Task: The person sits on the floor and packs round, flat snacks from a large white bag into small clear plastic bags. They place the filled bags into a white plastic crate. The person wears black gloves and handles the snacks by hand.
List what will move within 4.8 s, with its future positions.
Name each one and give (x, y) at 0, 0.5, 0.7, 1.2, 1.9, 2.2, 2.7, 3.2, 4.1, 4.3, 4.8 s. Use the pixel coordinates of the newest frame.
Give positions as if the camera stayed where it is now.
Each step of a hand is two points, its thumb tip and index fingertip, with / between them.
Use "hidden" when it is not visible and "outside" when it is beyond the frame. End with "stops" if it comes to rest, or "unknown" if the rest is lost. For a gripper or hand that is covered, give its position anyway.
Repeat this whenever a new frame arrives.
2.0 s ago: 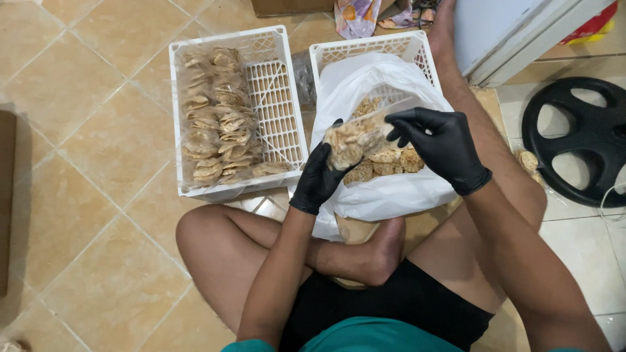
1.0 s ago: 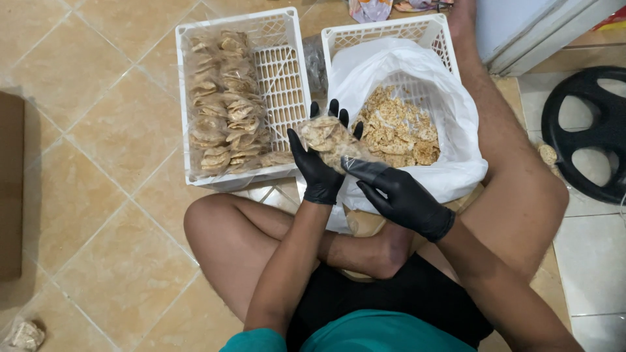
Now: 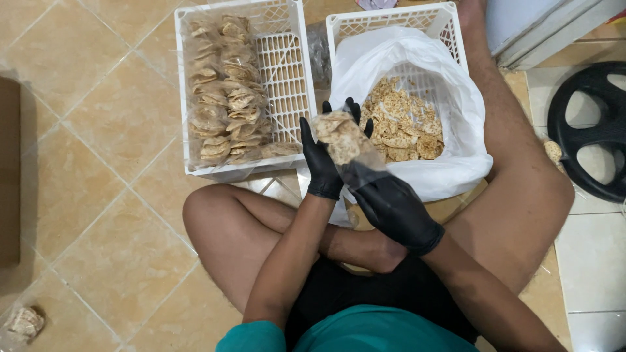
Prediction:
clear plastic bag of snacks: (341, 139) (337, 136) (338, 133) (348, 132) (374, 126) (363, 124) (327, 120) (325, 118) (325, 112) stops
left hand: (301, 106)/(339, 97) (304, 109)/(341, 103) (303, 110)/(341, 105) (315, 101)/(347, 98) (339, 109)/(355, 96) (327, 110)/(347, 100) (293, 111)/(310, 102) (292, 109)/(310, 98) (297, 109)/(313, 104) (299, 110)/(315, 105) (304, 109)/(318, 102)
right hand: (346, 194)/(345, 176) (356, 194)/(351, 178) (387, 175)/(387, 154) (386, 135)/(392, 142) (435, 118)/(435, 123) (451, 82)/(437, 98) (389, 107)/(380, 92) (398, 101)/(399, 96) (384, 113)/(390, 95) (386, 113)/(391, 101) (400, 100)/(404, 94)

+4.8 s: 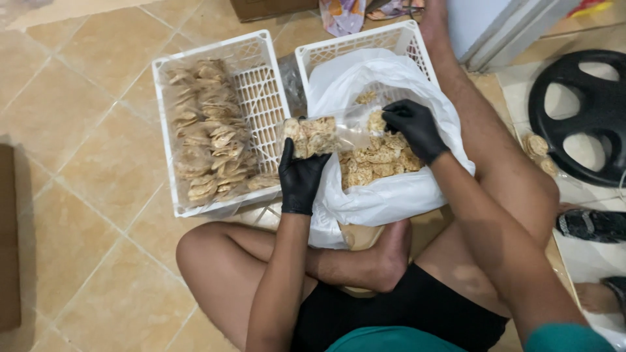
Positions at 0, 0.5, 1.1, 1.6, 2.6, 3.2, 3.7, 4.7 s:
clear plastic bag of snacks: (315, 137) (331, 136) (325, 135) (325, 135) (334, 132) (330, 139) (312, 150) (261, 146)
left hand: (290, 137)/(302, 128) (307, 136)/(320, 126) (297, 134)/(314, 125) (299, 135)/(312, 124) (300, 133)/(320, 137) (358, 158)/(323, 120) (328, 173)/(310, 135) (261, 159)/(255, 133)
right hand: (381, 115)/(384, 108) (372, 122)/(382, 121) (389, 114)/(393, 100) (380, 123)/(387, 109) (366, 125)/(367, 119) (322, 112)/(320, 117) (313, 136)/(315, 127) (276, 156)/(267, 136)

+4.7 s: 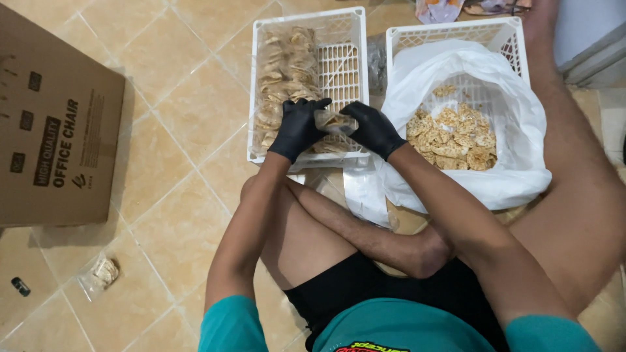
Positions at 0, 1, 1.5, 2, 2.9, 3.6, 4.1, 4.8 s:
clear plastic bag of snacks: (328, 123) (328, 139) (329, 139) (332, 138) stops
left hand: (330, 133)/(331, 107) (335, 142)/(330, 132) (332, 138)/(330, 126) (338, 128)/(336, 121) (428, 173)/(436, 168) (373, 214)/(364, 210) (376, 216)/(370, 213) (370, 212)/(366, 211)
right hand: (345, 132)/(341, 111) (320, 132)/(327, 130) (321, 130)/(329, 131) (337, 111)/(328, 110) (452, 144)/(452, 137) (372, 228)/(372, 222) (376, 223)/(378, 221) (376, 217)/(377, 217)

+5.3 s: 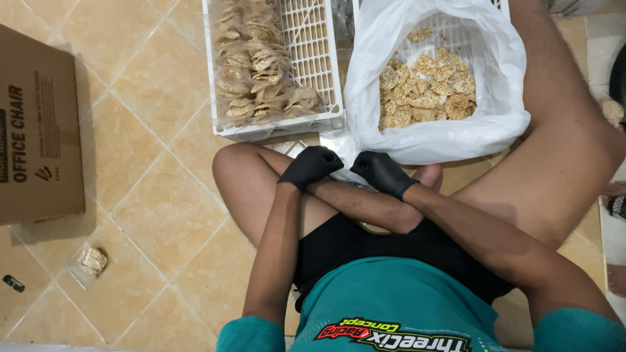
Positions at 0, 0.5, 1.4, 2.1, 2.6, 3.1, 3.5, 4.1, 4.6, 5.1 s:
empty clear plastic bag: (342, 156) (342, 157) (340, 155) (344, 157) (372, 136) (370, 124) (369, 120) (386, 114) stops
left hand: (344, 163)/(339, 163) (343, 158)/(338, 159) (345, 162)/(341, 161) (345, 173)/(340, 170) (345, 154)/(346, 147) (335, 133)/(331, 123) (333, 125)/(324, 113) (395, 141)/(387, 129) (409, 142)/(402, 111) (402, 145)/(399, 129)
right hand: (351, 163)/(352, 162) (351, 162)/(353, 165) (350, 165)/(352, 164) (359, 174)/(360, 171) (406, 117)/(406, 114) (406, 116)/(404, 123) (410, 113)/(408, 116) (416, 108)/(421, 111) (397, 127)/(402, 123) (392, 131)/(402, 133)

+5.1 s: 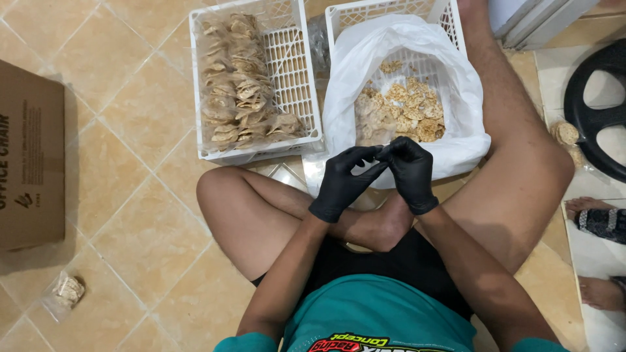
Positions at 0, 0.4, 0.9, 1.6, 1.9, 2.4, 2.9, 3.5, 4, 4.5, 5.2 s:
empty clear plastic bag: (374, 132) (367, 130) (367, 135) (371, 134) (368, 130) (372, 127) (387, 125) (371, 152) (354, 161) (338, 146) (353, 157)
left hand: (386, 162)/(382, 147) (370, 148)/(366, 146) (367, 158)/(364, 154) (363, 146)/(362, 142) (367, 148)/(363, 145) (387, 169)/(383, 162) (400, 184)/(393, 180) (374, 154)/(324, 130) (341, 142)/(339, 126) (318, 131)/(318, 118) (333, 136)/(329, 116)
right hand: (377, 150)/(386, 151) (377, 150)/(384, 153) (369, 153)/(376, 156) (379, 163)/(372, 159) (376, 160)/(366, 142) (395, 146)/(370, 130) (401, 148)/(392, 130) (377, 172)/(375, 151) (359, 192)/(360, 176) (384, 189)/(384, 178) (343, 206)/(341, 170)

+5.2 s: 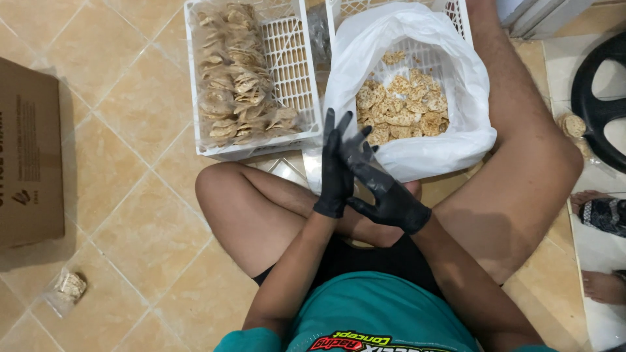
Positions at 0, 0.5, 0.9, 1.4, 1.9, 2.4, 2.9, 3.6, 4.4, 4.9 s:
empty clear plastic bag: (356, 153) (358, 155) (360, 152) (360, 156) (356, 151) (347, 143) (338, 117) (337, 101) (339, 104) (347, 108)
round flat snack: hidden hidden hidden hidden hidden hidden hidden (394, 117) (413, 126) (385, 123)
left hand: (336, 131)/(332, 110) (349, 133)/(346, 117) (351, 132)/(356, 121) (350, 139)/(362, 121) (341, 126)/(357, 117) (324, 116)/(341, 108) (309, 91)/(326, 88) (308, 74)/(328, 77) (310, 81)/(329, 86) (313, 84)/(333, 89)
right hand: (346, 203)/(344, 166) (341, 201)/(344, 157) (339, 203)/(348, 158) (333, 207)/(342, 155) (337, 197)/(341, 155) (349, 183)/(347, 164) (378, 162)/(373, 136) (398, 128)/(394, 106) (416, 124)/(418, 118) (388, 131)/(399, 123)

